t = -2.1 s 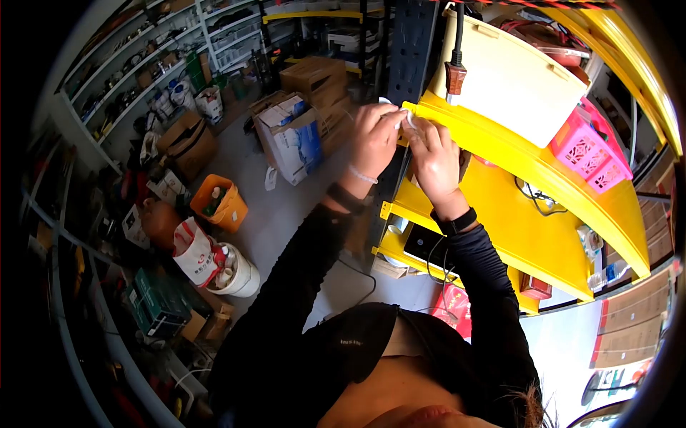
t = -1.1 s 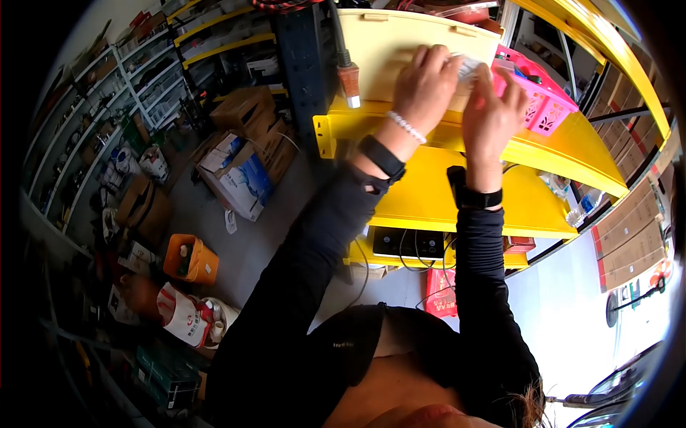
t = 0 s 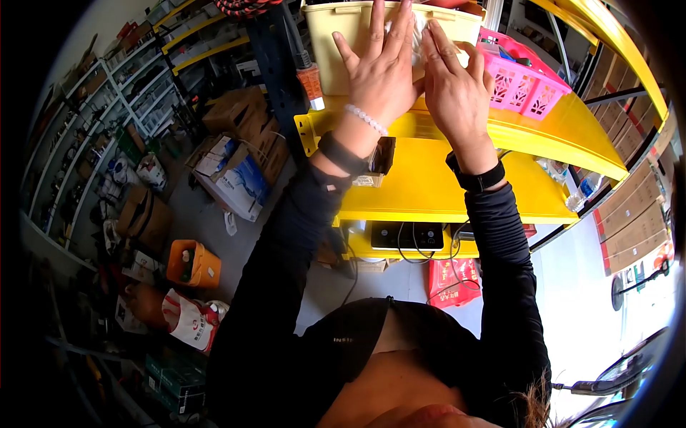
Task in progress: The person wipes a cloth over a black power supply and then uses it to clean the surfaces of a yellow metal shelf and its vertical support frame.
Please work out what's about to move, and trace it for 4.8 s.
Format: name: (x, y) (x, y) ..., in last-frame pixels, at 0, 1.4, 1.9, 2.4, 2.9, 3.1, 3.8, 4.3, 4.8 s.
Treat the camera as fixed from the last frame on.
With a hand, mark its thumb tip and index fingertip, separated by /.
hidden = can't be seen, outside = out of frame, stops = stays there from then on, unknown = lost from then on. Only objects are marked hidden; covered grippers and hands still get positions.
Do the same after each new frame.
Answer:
white wiping cloth: (419, 34) (420, 48) (417, 62) (432, 63) (446, 64) (441, 66) (426, 75) (422, 76) (436, 67)
left hand: (420, 67)/(416, 17) (411, 103)/(405, 51) (409, 100)/(409, 57) (398, 96)/(411, 50) (389, 94)/(392, 43) (392, 90)/(385, 40) (406, 90)/(388, 41) (414, 94)/(405, 48) (421, 99)/(411, 53)
right hand: (433, 64)/(426, 33) (424, 75)/(424, 54) (425, 78)/(419, 57) (412, 83)/(404, 63) (444, 78)/(438, 49) (402, 87)/(393, 53) (409, 92)/(408, 66) (400, 89)/(407, 54) (420, 79)/(429, 45)

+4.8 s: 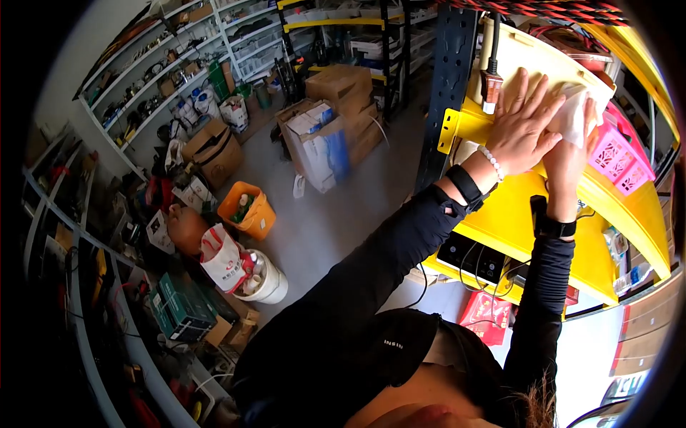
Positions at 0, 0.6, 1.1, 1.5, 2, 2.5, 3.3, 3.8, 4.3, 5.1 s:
white wiping cloth: (571, 118) (582, 126) (520, 138) (561, 164) (567, 166) (635, 215) (663, 240) (646, 224) (656, 222) (640, 160)
left hand: (556, 141)/(560, 99) (563, 147)/(563, 104) (520, 137)/(522, 114) (538, 164)/(551, 150) (548, 145)/(559, 142) (621, 221)/(630, 201) (654, 270)/(659, 235) (637, 244)/(640, 207) (629, 173)/(637, 159) (610, 143)/(633, 119)
right hand: (555, 123)/(572, 98) (559, 129)/(567, 109) (502, 150)/(502, 127) (571, 178)/(578, 165) (575, 179)/(582, 165) (629, 224)/(637, 212) (661, 243)/(659, 236) (647, 238)/(648, 220) (648, 224)/(648, 229) (645, 183)/(645, 163)

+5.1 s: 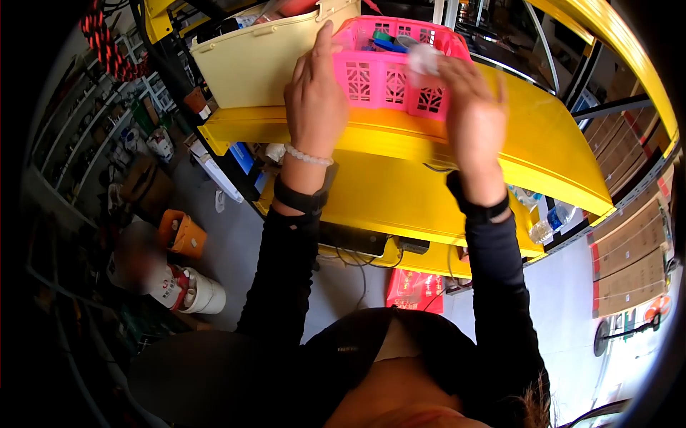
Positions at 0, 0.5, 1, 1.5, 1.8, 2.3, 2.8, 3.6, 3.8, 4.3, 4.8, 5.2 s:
white wiping cloth: (424, 62) (499, 123) (351, 104) (520, 133) (450, 132) (591, 182) (541, 199) (477, 219) (454, 208) (493, 225) (462, 227) (455, 220)
pink plastic basket: (394, 66) (410, 69) (421, 40) (410, 68) (409, 72) (394, 102) stops
left hand: (327, 73)/(328, 23) (368, 62)/(377, 48) (384, 10)/(382, 4) (366, 56)/(374, 47) (358, 58)/(372, 46) (464, 161)/(475, 147) (584, 210)/(596, 195) (471, 237)/(470, 222) (457, 227)/(450, 208) (492, 248)/(490, 231) (452, 227)/(450, 211) (447, 228)/(450, 219)
right hand: (454, 89)/(437, 62) (485, 140)/(503, 131) (347, 143)/(363, 111) (492, 155)/(516, 138) (449, 170)/(451, 141) (566, 192)/(581, 181) (580, 210)/(581, 195) (477, 253)/(482, 230) (461, 236)/(457, 217) (493, 253)/(498, 234) (485, 224)/(479, 215) (478, 236)/(475, 228)

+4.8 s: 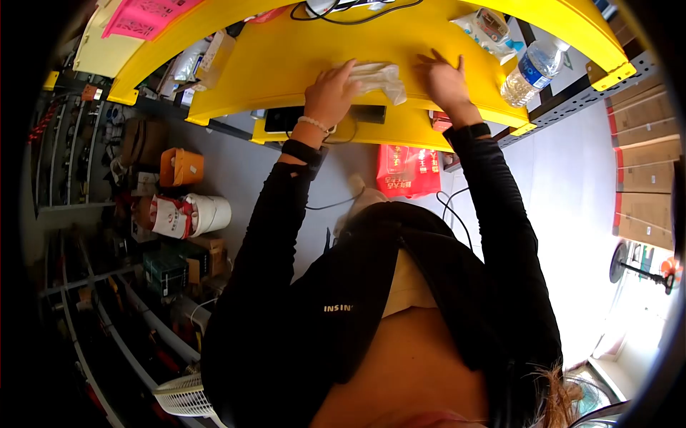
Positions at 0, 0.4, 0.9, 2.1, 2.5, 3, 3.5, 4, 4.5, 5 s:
white wiping cloth: (376, 80) (369, 74) (391, 64) (416, 60) (416, 83) (432, 66) (337, 69) (290, 49) (302, 80) (312, 64)
left hand: (356, 83)/(354, 63) (359, 86)/(361, 74) (391, 88)/(392, 64) (424, 98)/(419, 60) (414, 116)/(407, 83) (425, 89)/(428, 69) (337, 94)/(335, 70) (293, 68)/(294, 50) (294, 109)/(298, 85) (312, 83)/(310, 60)
right hand: (421, 75)/(413, 64) (409, 91)/(406, 81) (399, 87)/(402, 62) (424, 85)/(428, 57) (422, 108)/(424, 82) (441, 93)/(450, 71) (342, 94)/(351, 68) (297, 68)/(305, 49) (313, 102)/(315, 79) (316, 83)/(325, 59)

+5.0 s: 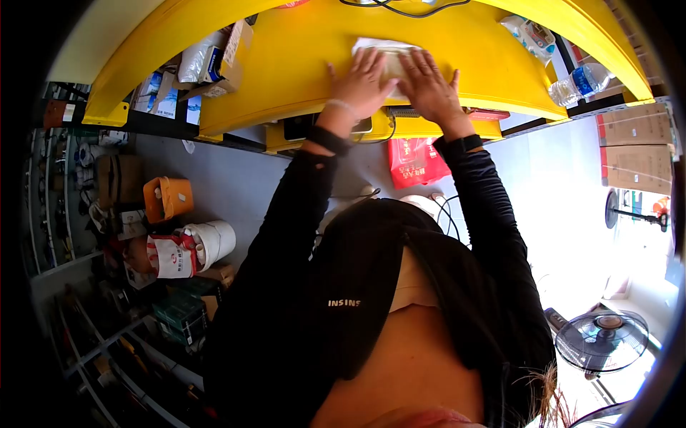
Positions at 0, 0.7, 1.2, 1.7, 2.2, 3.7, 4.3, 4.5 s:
white wiping cloth: (388, 58) (326, 93) (354, 92) (509, 97) (504, 89) (517, 90) (433, 79) (363, 80)
left hand: (394, 81)/(381, 53) (322, 125)/(316, 94) (351, 128)/(340, 97) (496, 133)/(510, 102) (488, 116)/(497, 84) (507, 116)/(515, 83) (415, 121)/(420, 85) (354, 120)/(347, 85)
right hand: (398, 81)/(403, 54) (341, 129)/(336, 92) (370, 126)/(368, 91) (510, 119)/(520, 97) (498, 113)/(518, 91) (517, 116)/(525, 93) (442, 120)/(449, 85) (390, 120)/(380, 86)

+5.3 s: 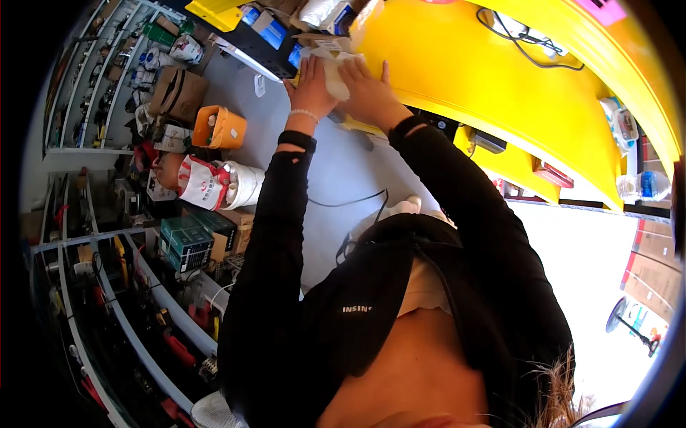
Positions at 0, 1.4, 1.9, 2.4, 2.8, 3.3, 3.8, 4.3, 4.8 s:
white wiping cloth: (333, 73) (594, 175) (564, 153) (586, 166) (585, 166) (568, 129) (589, 174) (574, 130) (592, 176)
left hand: (337, 95)/(320, 59) (568, 203)/(590, 179) (545, 160)/(550, 140) (577, 144)/(574, 133) (572, 190)/(581, 164) (567, 178)/(566, 130) (571, 212)/(585, 171) (564, 176)/(567, 126) (573, 210)/(590, 169)
right hand: (342, 100)/(344, 68) (581, 200)/(599, 182) (572, 175)/(576, 157) (611, 169)/(611, 158) (579, 183)/(589, 165) (571, 145)/(569, 125) (583, 192)/(592, 169) (574, 153)/(577, 131) (578, 196)/(596, 175)

